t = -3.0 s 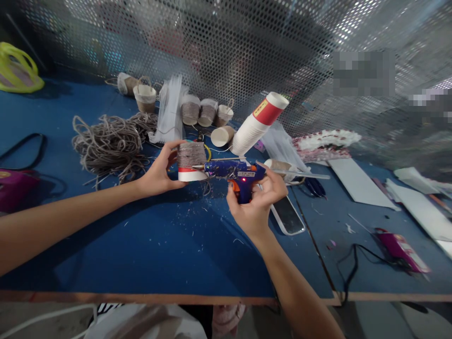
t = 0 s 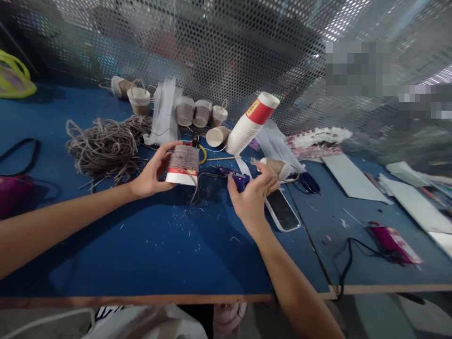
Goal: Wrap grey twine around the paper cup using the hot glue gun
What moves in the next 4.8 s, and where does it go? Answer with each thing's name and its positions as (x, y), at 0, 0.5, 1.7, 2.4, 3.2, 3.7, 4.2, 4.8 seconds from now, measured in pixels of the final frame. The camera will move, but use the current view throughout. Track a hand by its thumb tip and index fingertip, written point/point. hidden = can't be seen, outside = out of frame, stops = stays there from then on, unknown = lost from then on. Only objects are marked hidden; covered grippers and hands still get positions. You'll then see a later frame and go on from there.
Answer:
twine-wrapped paper cup with red stripe: (184, 165) (186, 168) (184, 166) (182, 164) (185, 179) (180, 167) (191, 178) (195, 188)
left hand: (180, 187)/(183, 145) (181, 190)/(185, 150) (177, 187)/(181, 149) (172, 183)/(178, 146) (168, 179)/(185, 162) (166, 168)/(183, 165) (180, 200)/(194, 160) (189, 209)/(196, 159)
right hand: (229, 178)/(249, 167) (206, 212)/(205, 206) (216, 205)/(215, 197) (234, 185)/(238, 180) (195, 218)/(209, 174) (190, 218)/(210, 172) (187, 218)/(233, 162) (191, 211)/(231, 161)

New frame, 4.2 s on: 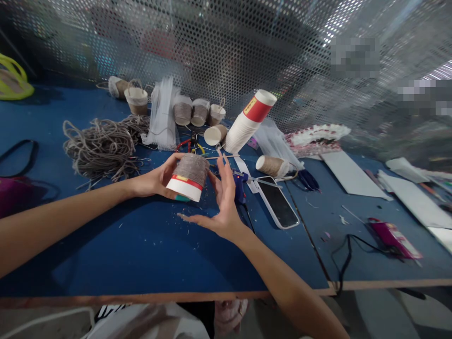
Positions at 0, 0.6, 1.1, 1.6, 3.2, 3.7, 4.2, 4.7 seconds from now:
twine-wrapped paper cup with red stripe: (189, 177) (193, 186) (193, 185) (179, 158) (163, 144) (180, 160) stops
blue hot glue gun: (237, 180) (237, 180) (237, 180) (237, 180) (257, 161) (228, 168) (221, 172) (222, 173)
left hand: (178, 198)/(192, 158) (187, 207)/(193, 158) (191, 209)/(197, 157) (185, 180)/(165, 136) (164, 160)/(149, 119) (187, 180)/(175, 140) (189, 179)/(177, 140) (188, 177)/(179, 140)
right hand: (185, 217)/(230, 159) (189, 210)/(228, 159) (191, 211)/(224, 160) (224, 189)/(219, 172) (247, 169)/(257, 170) (217, 181)/(235, 184) (213, 185)/(230, 187) (215, 186)/(231, 188)

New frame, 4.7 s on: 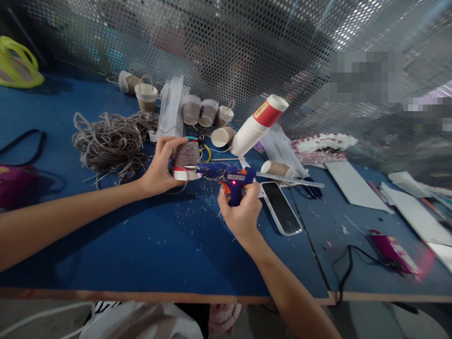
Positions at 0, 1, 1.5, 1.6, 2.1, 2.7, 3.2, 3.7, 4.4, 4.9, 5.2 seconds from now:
blue hot glue gun: (230, 176) (236, 174) (240, 173) (240, 173) (243, 172) (240, 170) (237, 178) stops
left hand: (194, 177)/(188, 140) (193, 177)/(183, 137) (191, 177)/(180, 136) (191, 176)/(179, 136) (191, 175)/(178, 135) (190, 179)/(179, 136) (189, 175)/(193, 142) (193, 178)/(191, 146) stops
right hand: (222, 189)/(238, 192) (230, 187)/(244, 192) (232, 186)/(246, 191) (233, 187)/(247, 191) (236, 187)/(250, 189) (236, 185)/(248, 187) (230, 178)/(245, 174) (202, 209)/(206, 203) (213, 203)/(216, 203) (249, 183)/(241, 194) (228, 195)/(222, 204)

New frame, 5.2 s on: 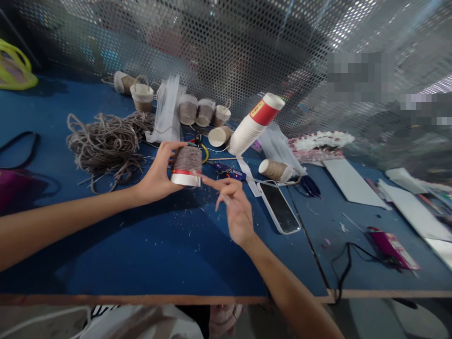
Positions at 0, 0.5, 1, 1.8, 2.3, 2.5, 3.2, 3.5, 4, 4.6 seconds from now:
twine-wrapped paper cup with red stripe: (187, 166) (187, 165) (192, 177) (187, 173) (191, 168) (191, 169) (190, 164) (191, 166) (190, 164) (189, 175)
left hand: (192, 182)/(188, 148) (191, 180)/(184, 146) (189, 187)/(194, 156) (185, 176)/(191, 152) (191, 191)/(189, 148) (190, 195)/(188, 147) (186, 188)/(184, 142) (188, 192)/(187, 145) (185, 183)/(186, 145) (184, 173)/(193, 170)
right hand: (225, 195)/(219, 204) (243, 184)/(228, 199) (204, 210)/(210, 196) (221, 217)/(221, 220) (206, 223)/(212, 217) (215, 216)/(218, 212) (261, 183)/(249, 194) (238, 195)/(226, 207) (247, 183)/(234, 201) (207, 217)/(208, 215)

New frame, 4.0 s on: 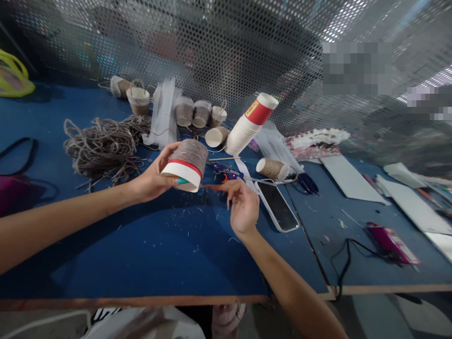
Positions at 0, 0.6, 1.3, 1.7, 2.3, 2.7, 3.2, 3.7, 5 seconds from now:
twine-wrapped paper cup with red stripe: (186, 165) (185, 175) (188, 176) (189, 179) (187, 176) (188, 178) (194, 185) (198, 189) (195, 183)
left hand: (181, 184)/(182, 146) (180, 174)/(190, 170) (181, 185)/(190, 158) (188, 200)/(194, 157) (193, 196)/(191, 157) (193, 197)/(191, 157) (195, 210)/(191, 164) (194, 204)/(202, 161) (192, 202)/(196, 158)
right hand: (243, 182)/(231, 200) (204, 217)/(205, 215) (208, 214)/(215, 204) (196, 215)/(202, 210) (216, 209)/(219, 215) (224, 205)/(222, 210) (194, 212)/(224, 172) (189, 216)/(225, 180) (197, 207)/(220, 167)

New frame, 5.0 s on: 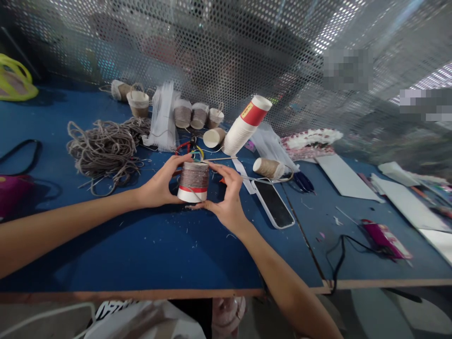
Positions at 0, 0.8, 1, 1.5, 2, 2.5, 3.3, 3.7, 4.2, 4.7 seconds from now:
twine-wrapped paper cup with red stripe: (194, 182) (187, 164) (188, 165) (186, 161) (185, 162) (184, 162) (185, 160) stops
blue hot glue gun: (226, 175) (225, 173) (227, 173) (233, 168) (227, 171) (227, 171) (233, 170) (234, 170) (237, 169) (239, 168)
left hand: (191, 200)/(194, 157) (188, 187)/(181, 148) (188, 186)/(181, 148) (186, 179)/(179, 145) (184, 179)/(179, 145) (184, 178)/(180, 146) (184, 178)/(176, 145) stops
right hand: (195, 205)/(217, 166) (219, 178)/(227, 185) (221, 179)/(230, 183) (218, 180)/(234, 172) (220, 184)/(234, 179) (222, 184)/(234, 178) (227, 184)/(239, 176) (228, 184)/(240, 177) (230, 183)/(241, 176) (232, 183)/(243, 176)

